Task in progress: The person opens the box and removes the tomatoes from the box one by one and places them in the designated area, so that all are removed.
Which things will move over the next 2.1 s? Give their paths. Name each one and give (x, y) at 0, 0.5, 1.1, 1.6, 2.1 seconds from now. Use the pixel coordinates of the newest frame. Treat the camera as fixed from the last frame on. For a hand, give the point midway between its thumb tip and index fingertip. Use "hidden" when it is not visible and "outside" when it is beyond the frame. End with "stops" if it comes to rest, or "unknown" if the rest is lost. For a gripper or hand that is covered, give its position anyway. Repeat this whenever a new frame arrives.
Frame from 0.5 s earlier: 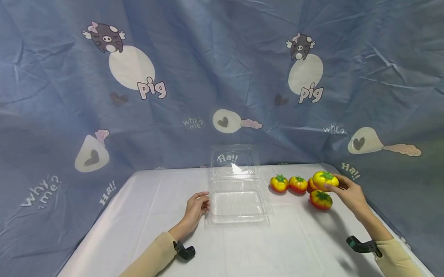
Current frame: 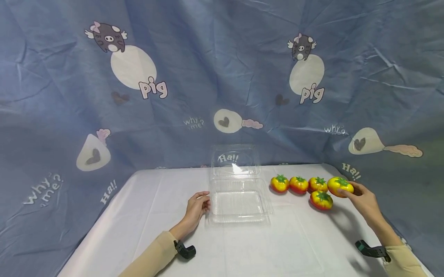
yellow-red toy tomato: (340, 186) (346, 194) (344, 199) (340, 200) (341, 200)
right hand: (341, 186) (348, 193) (346, 198) (343, 200) (343, 200)

